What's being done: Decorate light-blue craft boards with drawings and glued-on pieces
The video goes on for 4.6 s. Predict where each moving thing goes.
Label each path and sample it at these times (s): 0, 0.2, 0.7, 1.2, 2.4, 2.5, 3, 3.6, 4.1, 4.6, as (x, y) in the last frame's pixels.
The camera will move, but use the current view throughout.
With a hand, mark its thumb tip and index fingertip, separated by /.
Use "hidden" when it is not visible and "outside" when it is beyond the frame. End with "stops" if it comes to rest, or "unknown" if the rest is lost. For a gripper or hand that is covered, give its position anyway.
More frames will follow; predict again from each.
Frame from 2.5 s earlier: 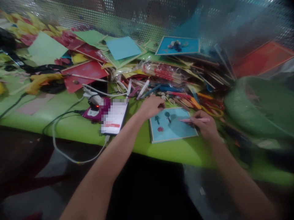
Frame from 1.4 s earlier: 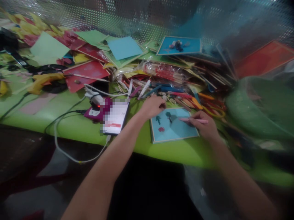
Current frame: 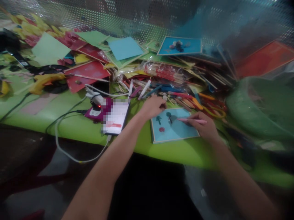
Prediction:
pink marker pen: (192, 120) (192, 120) (192, 121) (195, 121) (196, 122) (196, 122) (197, 121) (199, 121) stops
right hand: (186, 119)/(189, 120) (187, 119)/(189, 120) (187, 119)/(190, 121) (189, 120)/(191, 121) (191, 120)/(193, 122) (191, 120)/(194, 123) (191, 119)/(194, 122) (194, 118)/(196, 122) stops

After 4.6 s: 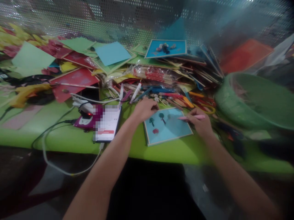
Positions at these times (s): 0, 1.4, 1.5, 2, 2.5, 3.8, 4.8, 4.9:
pink marker pen: (192, 117) (189, 117) (190, 117) (190, 118) (190, 117) (191, 119) (185, 119) (185, 119)
right hand: (186, 115)/(189, 118) (185, 115)/(187, 118) (185, 114)/(188, 117) (185, 115)/(187, 118) (185, 114)/(188, 117) (185, 117)/(188, 120) (180, 118)/(182, 120) (180, 118)/(182, 119)

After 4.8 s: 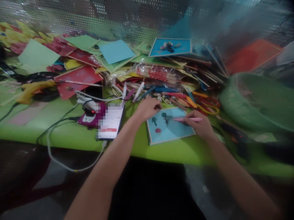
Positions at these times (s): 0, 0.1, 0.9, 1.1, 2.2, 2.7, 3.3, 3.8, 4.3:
right hand: (183, 118)/(185, 120) (183, 118)/(185, 119) (185, 119)/(188, 121) (187, 118)/(190, 120) (189, 116)/(192, 119) (187, 118)/(190, 121) (189, 115)/(191, 118) (188, 118)/(192, 121) (183, 118)/(186, 120)

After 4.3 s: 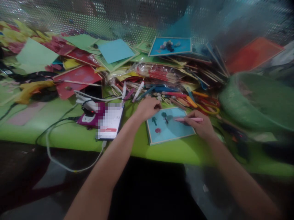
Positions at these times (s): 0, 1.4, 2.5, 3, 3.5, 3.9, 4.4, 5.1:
right hand: (183, 118)/(186, 119) (185, 118)/(188, 120) (189, 115)/(192, 118) (187, 118)/(190, 120) (186, 118)/(189, 120) (189, 116)/(192, 119) (188, 116)/(191, 119) (184, 118)/(186, 119)

